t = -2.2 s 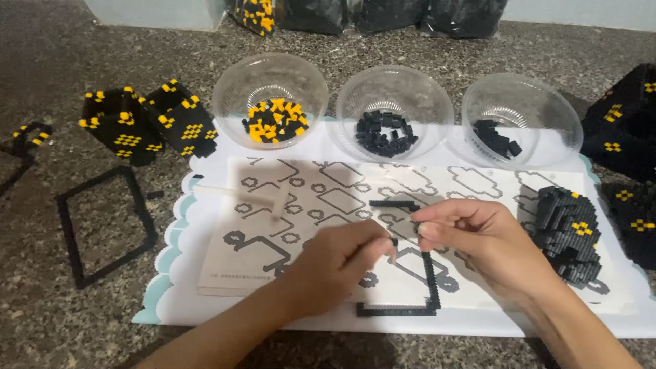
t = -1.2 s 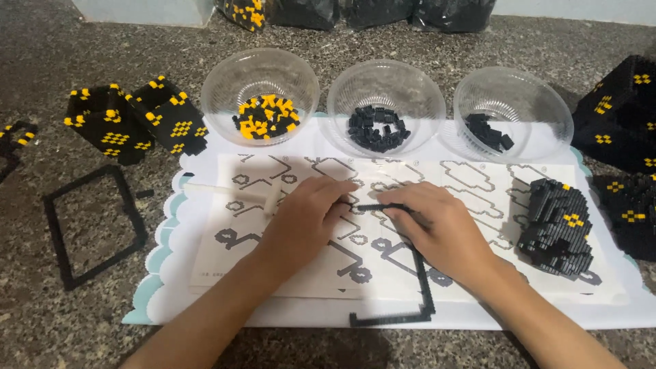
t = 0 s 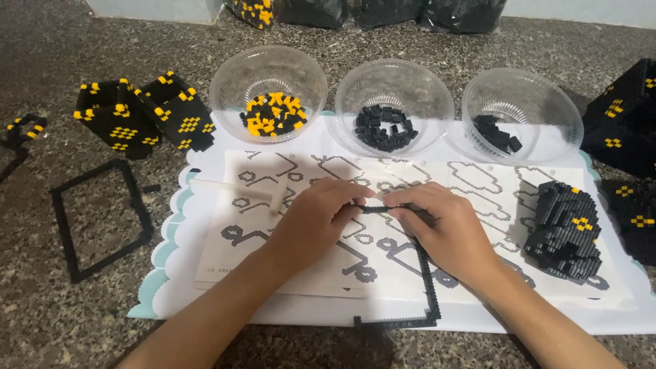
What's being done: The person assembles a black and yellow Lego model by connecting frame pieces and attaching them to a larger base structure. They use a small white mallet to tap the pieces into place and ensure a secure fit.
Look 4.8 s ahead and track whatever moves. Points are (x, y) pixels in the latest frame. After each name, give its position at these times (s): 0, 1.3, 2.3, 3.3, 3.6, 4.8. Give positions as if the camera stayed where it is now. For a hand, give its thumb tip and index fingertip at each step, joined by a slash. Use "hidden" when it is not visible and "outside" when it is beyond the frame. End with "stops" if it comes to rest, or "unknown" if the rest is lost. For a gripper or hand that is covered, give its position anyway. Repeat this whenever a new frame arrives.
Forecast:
black U-shaped brick frame: (424, 269) (425, 263) (436, 271) (440, 273) (442, 273) (434, 271)
left hand: (354, 208)/(367, 194) (360, 198)/(369, 183) (381, 212)/(376, 182) (384, 213)/(377, 191) (385, 213)/(379, 192) (369, 204)/(372, 181)
right hand: (396, 208)/(384, 202) (406, 206)/(395, 193) (413, 226)/(426, 210) (411, 226)/(428, 216) (411, 227)/(428, 218) (405, 214)/(411, 205)

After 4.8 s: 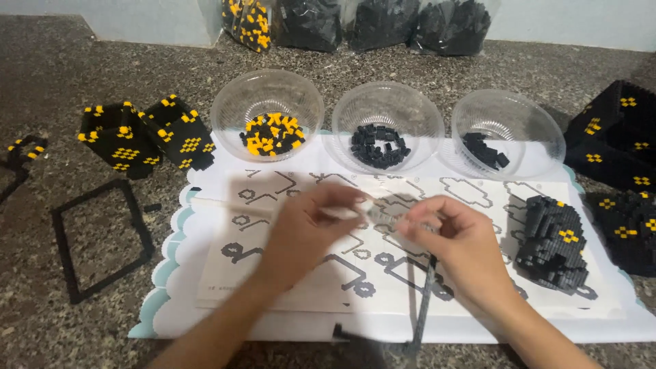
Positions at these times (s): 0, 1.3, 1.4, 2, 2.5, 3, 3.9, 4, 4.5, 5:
small white mallet: (256, 211) (379, 213) (382, 210) (379, 209) (379, 211) (378, 220) (378, 221) (384, 201) (397, 211) (401, 209)
left hand: (363, 221)/(366, 200) (343, 222)/(351, 205) (346, 218)/(355, 201) (340, 219)/(350, 203) (341, 221)/(352, 203) (336, 229)/(349, 213) (332, 236)/(353, 214) (334, 222)/(356, 198) (345, 227)/(364, 207) (348, 226)/(366, 207)
right hand: (398, 230)/(404, 221) (406, 229)/(396, 218) (406, 229)/(397, 218) (404, 228)/(396, 217) (405, 228)/(396, 216) (405, 228)/(396, 216) (404, 228)/(396, 215) (406, 228)/(398, 215) (447, 230)/(428, 211) (453, 229)/(435, 214)

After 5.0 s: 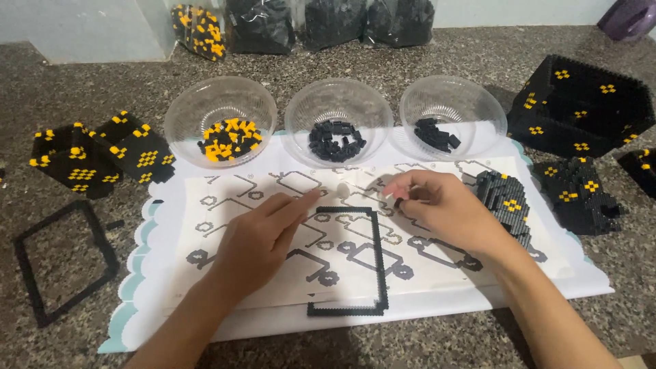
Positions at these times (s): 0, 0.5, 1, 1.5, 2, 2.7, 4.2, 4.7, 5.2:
black U-shaped brick frame: (378, 258) (378, 258) (380, 253) (380, 254) (382, 255) (387, 256) (396, 253) (399, 260) (399, 260)
left hand: (301, 215)/(316, 195) (314, 199)/(325, 182) (318, 209)/(325, 194) (315, 207)/(325, 192) (320, 212)/(327, 196) (322, 223)/(333, 197) (315, 221)/(332, 195) (304, 208)/(318, 190) (311, 209)/(315, 196)
right hand: (402, 207)/(386, 195) (381, 212)/(375, 188) (372, 212)/(368, 201) (372, 214)/(368, 203) (372, 211)/(369, 199) (373, 213)/(369, 197) (374, 215)/(368, 198) (396, 197)/(378, 181) (365, 221)/(346, 192)

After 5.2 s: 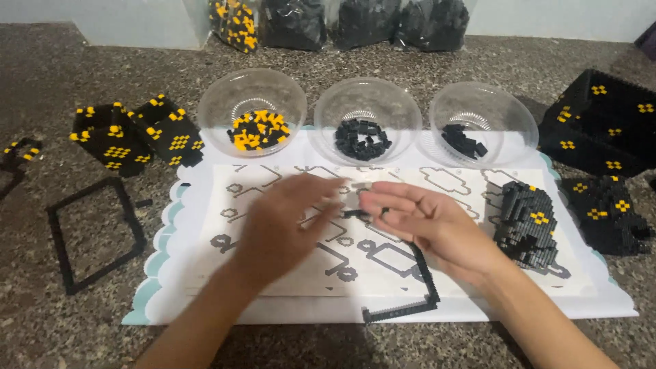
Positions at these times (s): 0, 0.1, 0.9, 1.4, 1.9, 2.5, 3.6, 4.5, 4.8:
black U-shaped brick frame: (420, 261) (420, 261) (423, 265) (414, 266) (414, 263) (414, 265) (410, 283) (398, 286) (399, 288)
left hand: (339, 203)/(343, 189) (362, 219)/(367, 205) (339, 198)/(344, 187) (342, 194)/(349, 188) (345, 198)/(353, 189) (345, 200)/(351, 193) (347, 212)/(350, 205) (365, 218)/(364, 212) (366, 218)/(365, 211)
right hand: (391, 219)/(372, 189) (375, 229)/(365, 191) (390, 213)/(381, 202) (396, 212)/(382, 194) (404, 213)/(396, 189) (393, 213)/(394, 187) (380, 230)/(368, 209) (380, 230)/(370, 204) (381, 232)/(370, 204)

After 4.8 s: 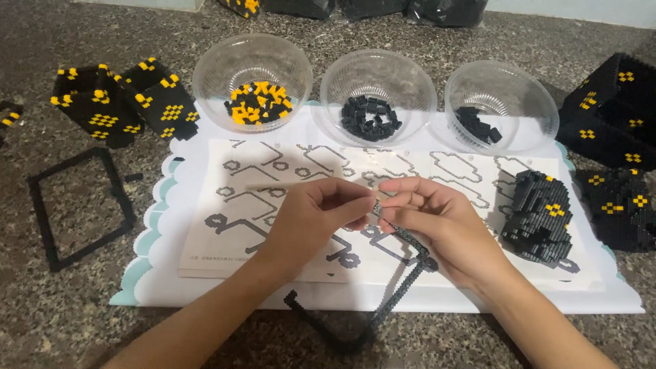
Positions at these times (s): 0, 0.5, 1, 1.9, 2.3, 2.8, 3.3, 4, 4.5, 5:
black U-shaped brick frame: (408, 281) (409, 282) (408, 283) (410, 282) (412, 281) (427, 265) (416, 255) (415, 252) (404, 251) (402, 250)
small white mallet: (269, 187) (269, 187) (269, 187) (269, 187) (269, 187) (325, 184) (355, 171) (354, 171) (384, 180) (392, 183)
left hand: (375, 205)/(373, 197) (376, 205)/(374, 199) (373, 207)/(372, 201) (376, 207)/(375, 205) (377, 204)/(376, 204) (289, 183)/(293, 167) (323, 178)/(330, 173) (323, 177)/(327, 174) (353, 190)/(360, 179) (361, 193)/(368, 183)
right hand: (390, 220)/(379, 190) (387, 221)/(377, 193) (383, 224)/(375, 192) (384, 223)/(374, 193) (386, 222)/(374, 192) (410, 201)/(409, 180) (397, 200)/(390, 188) (425, 215)/(419, 195) (410, 246)/(411, 177) (410, 242)/(408, 179)

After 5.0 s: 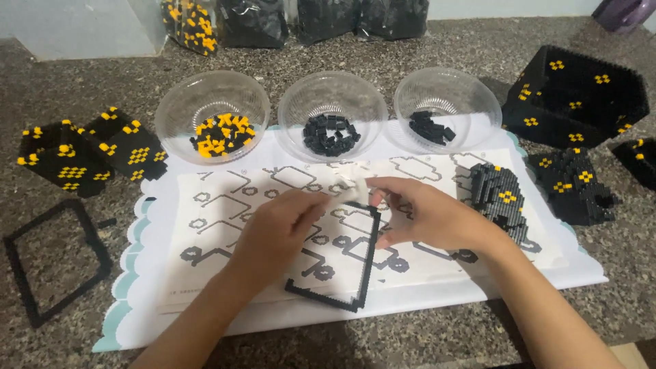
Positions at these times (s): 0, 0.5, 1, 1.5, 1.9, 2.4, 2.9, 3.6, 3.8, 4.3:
black U-shaped brick frame: (370, 254) (366, 248) (380, 238) (377, 237) (377, 236) (372, 230) (348, 212) (344, 208) (354, 207) (354, 207)
small white mallet: (351, 193) (317, 166) (321, 187) (317, 189) (317, 188) (319, 189) (308, 172) (322, 199) (324, 185) (349, 198)
left hand: (321, 206)/(329, 196) (290, 182)/(292, 177) (295, 195)/(300, 184) (293, 195)/(298, 186) (289, 200)/(296, 189) (291, 205)/(299, 193) (279, 188)/(287, 178) (299, 212)/(305, 198) (301, 207)/(309, 190) (330, 218)/(336, 203)
right hand: (375, 246)/(368, 186) (349, 228)/(353, 179) (367, 224)/(366, 207) (364, 225)/(362, 208) (364, 224)/(361, 208) (360, 213)/(358, 196) (366, 222)/(356, 196) (371, 204)/(363, 192) (404, 202)/(395, 190) (402, 207)/(392, 196)

